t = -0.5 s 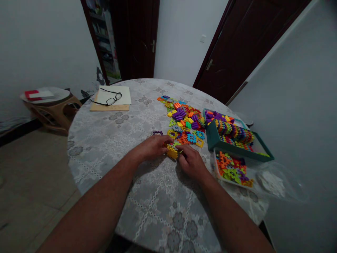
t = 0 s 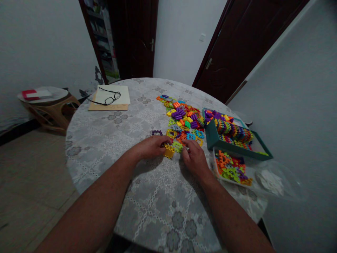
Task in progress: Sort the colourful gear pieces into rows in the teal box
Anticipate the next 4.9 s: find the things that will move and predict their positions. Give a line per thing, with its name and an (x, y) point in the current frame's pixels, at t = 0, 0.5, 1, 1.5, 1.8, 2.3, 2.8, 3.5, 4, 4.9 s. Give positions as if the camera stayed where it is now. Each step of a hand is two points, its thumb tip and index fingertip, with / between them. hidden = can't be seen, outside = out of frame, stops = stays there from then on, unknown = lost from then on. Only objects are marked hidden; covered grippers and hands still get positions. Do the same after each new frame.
left hand: (163, 150)/(172, 146) (164, 154)/(172, 148) (164, 154)/(170, 151) (166, 154)/(171, 152) (166, 154)/(171, 153) (167, 154)/(171, 152) (167, 155)/(172, 147) (167, 152)/(171, 152) (166, 152)/(171, 151) (167, 153)/(174, 148)
right hand: (184, 149)/(179, 142) (179, 152)/(179, 151) (178, 152)/(178, 146) (178, 150)/(177, 145) (177, 152)/(177, 146) (186, 144)/(183, 145) (184, 146)/(180, 146) (177, 151)/(173, 150) (179, 150)/(174, 149) (172, 157)/(171, 148)

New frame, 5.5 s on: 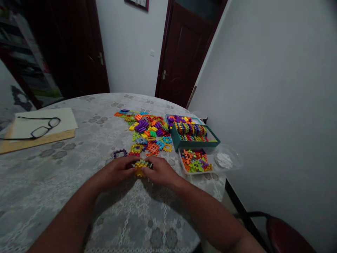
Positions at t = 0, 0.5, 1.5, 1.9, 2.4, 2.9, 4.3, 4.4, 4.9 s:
stack of yellow and mixed-colour gears: (141, 168) (205, 124) (207, 128) (208, 130) (205, 130) hidden (207, 130) (207, 130) (204, 132)
left hand: (140, 169)/(144, 164) (142, 164)/(142, 159) (140, 166)/(141, 160) (139, 164)/(140, 159) (138, 165)/(140, 160) (138, 166)/(140, 161) (135, 162)/(138, 159) (134, 160)/(137, 158) (112, 152)/(114, 145)
right hand: (142, 170)/(140, 166) (206, 124)/(206, 123) unknown

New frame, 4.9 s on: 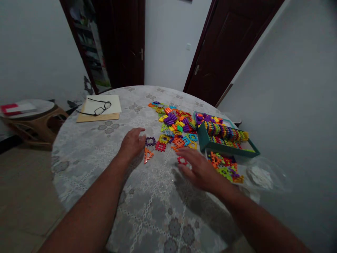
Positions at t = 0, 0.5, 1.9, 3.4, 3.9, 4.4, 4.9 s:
purple square gear piece: (150, 141) (155, 144) (161, 151) (167, 158) (169, 161) (168, 162) (163, 156)
red ring gear piece: (182, 160) (182, 160) hidden (181, 159) (177, 157) (171, 160) (166, 153)
orange triangle gear piece: (148, 155) (156, 154) (179, 162) hidden hidden hidden hidden
left hand: (144, 136)/(147, 131) (154, 148)/(160, 143) (160, 154)/(165, 148) (163, 159)/(170, 158) (167, 162)/(175, 157) (167, 164)/(172, 164) (162, 154)/(167, 154)
right hand: (183, 165)/(176, 154) (153, 174)/(153, 166) (183, 162)/(180, 162) (182, 163)/(180, 158) (178, 160)/(174, 154) (176, 161)/(171, 158) (169, 152)/(166, 150)

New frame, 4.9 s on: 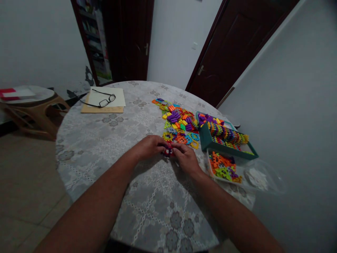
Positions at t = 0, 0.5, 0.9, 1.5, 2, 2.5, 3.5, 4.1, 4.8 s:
yellow gear piece: (168, 136) (167, 138) (169, 141) (164, 146) (164, 149) (164, 148) hidden hidden hidden
red square gear piece: (172, 144) (172, 144) (172, 144) (172, 144) (171, 143) (169, 144) (166, 147) (166, 148) hidden
left hand: (165, 151)/(170, 151) (159, 148)/(160, 148) (160, 149)/(160, 149) (159, 149)/(161, 145) (160, 151)/(163, 149) (160, 150)/(161, 150) (161, 150)/(165, 143) (161, 151)/(163, 150) (162, 152)/(164, 150)
right hand: (172, 149)/(169, 146) (169, 145)/(165, 138) (171, 145)/(170, 143) (170, 149)/(167, 151) (174, 147)/(172, 146) (170, 148)/(169, 144) (170, 146)/(165, 145) (184, 145)/(182, 141) (188, 147)/(187, 144)

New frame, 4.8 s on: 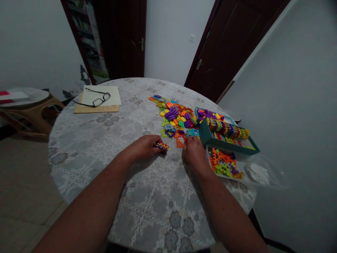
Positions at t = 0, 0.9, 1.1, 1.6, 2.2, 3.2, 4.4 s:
orange round gear piece: (181, 141) (179, 140) (172, 144) (166, 145) (171, 148) hidden hidden
left hand: (160, 150)/(162, 149) (160, 150)/(162, 148) (159, 151)/(163, 146) (159, 150)/(162, 150) (168, 155)/(167, 152) (169, 157)/(171, 151) (168, 158)/(172, 150)
right hand: (187, 144)/(186, 142) (181, 141)/(178, 138) (175, 142)/(170, 142) (164, 149)/(163, 145) (171, 153)/(173, 153) (220, 130)/(219, 134) (214, 126)/(213, 133)

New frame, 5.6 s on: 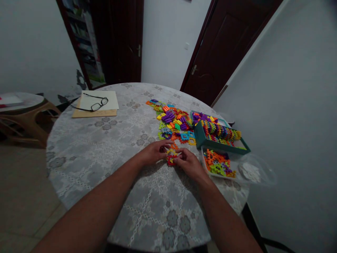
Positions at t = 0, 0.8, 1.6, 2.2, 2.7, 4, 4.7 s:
stack of red, purple, yellow and orange gears: (172, 156) (173, 154) (210, 131) (208, 132) (207, 132) (208, 135) (208, 135)
left hand: (166, 156)/(174, 144) (171, 156)/(172, 156) (173, 156)/(172, 155) (172, 156)/(172, 155) (171, 155)/(171, 154) (159, 144)/(160, 136) (171, 139)/(173, 130)
right hand: (174, 159)/(174, 154) (174, 156)/(172, 155) (215, 131)/(213, 133) (211, 132)/(208, 135) (213, 130)/(209, 133) (162, 174)/(159, 167) (161, 173)/(160, 168)

